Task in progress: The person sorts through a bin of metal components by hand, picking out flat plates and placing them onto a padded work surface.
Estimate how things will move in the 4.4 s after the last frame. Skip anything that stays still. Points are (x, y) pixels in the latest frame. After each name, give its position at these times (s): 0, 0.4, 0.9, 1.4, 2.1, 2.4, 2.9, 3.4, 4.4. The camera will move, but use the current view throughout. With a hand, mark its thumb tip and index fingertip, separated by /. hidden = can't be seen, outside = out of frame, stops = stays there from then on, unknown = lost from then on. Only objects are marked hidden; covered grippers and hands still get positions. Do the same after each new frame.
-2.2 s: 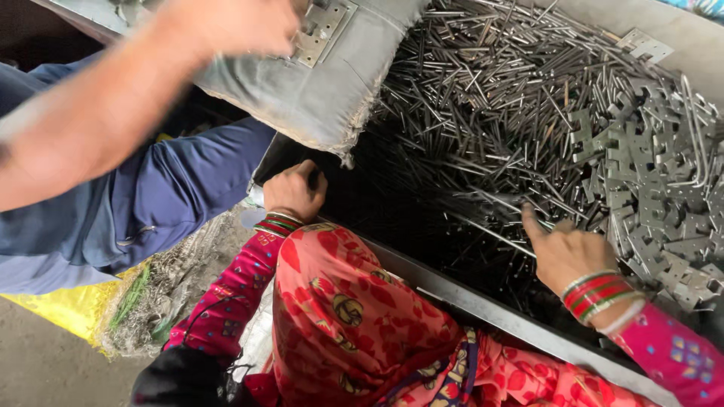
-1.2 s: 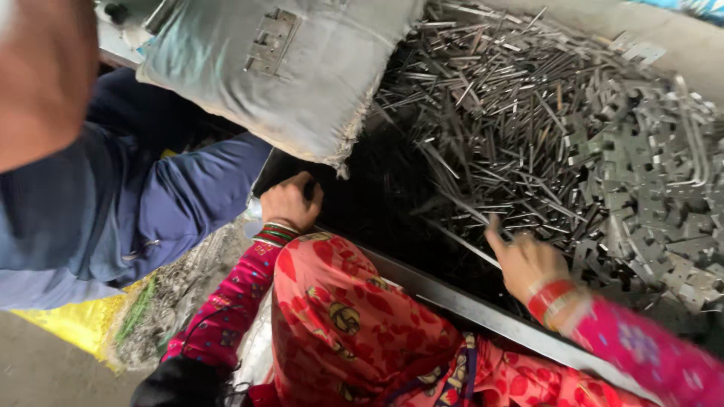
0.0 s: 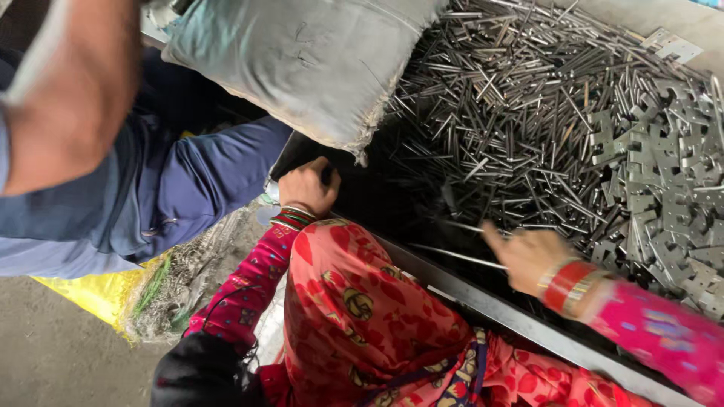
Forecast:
two-pronged metal hand rake: (469, 242) (465, 177) (452, 212) (511, 249) (505, 237) (581, 224) (537, 185) (503, 173) (535, 377)
left hand: (336, 171)/(327, 167) (337, 173)/(327, 169) (337, 170)/(328, 170) (338, 168)/(329, 166) (335, 160)/(329, 159) (334, 158)/(327, 157) (381, 171)/(378, 166) (484, 199)/(493, 199) (504, 329)/(540, 322)
right hand: (526, 265)/(489, 220) (515, 211)/(507, 167) (490, 232)/(472, 195) (578, 268)/(540, 232) (566, 244)/(546, 216) (635, 257)/(622, 223) (526, 234)/(513, 226) (496, 258)/(501, 266) (448, 313)/(465, 302)

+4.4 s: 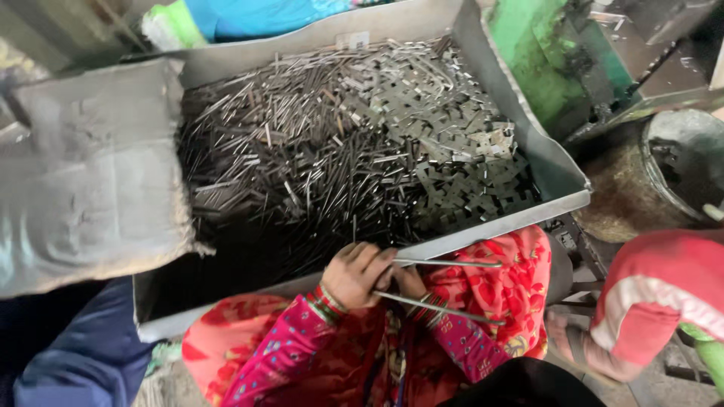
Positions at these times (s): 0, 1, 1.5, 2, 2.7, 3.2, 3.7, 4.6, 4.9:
two-pronged metal hand rake: (424, 285) (463, 327) (464, 329) (463, 324) (471, 325) (468, 322) (462, 314) (421, 226) (363, 177)
left hand: (386, 275)/(392, 250) (420, 309)/(432, 287) (418, 309)/(436, 289) (415, 307)/(436, 283) (426, 308)/(439, 289) (417, 307)/(431, 289) (419, 298)/(431, 282) (394, 255)/(378, 243) (357, 211)/(339, 207)
right hand: (373, 299)/(378, 280) (401, 287)/(386, 255) (461, 208)/(414, 230) (462, 177)/(411, 218) (464, 150)/(415, 196) (338, 80)/(321, 173) (426, 109)/(393, 163) (395, 246)/(395, 250) (393, 256)/(390, 261)

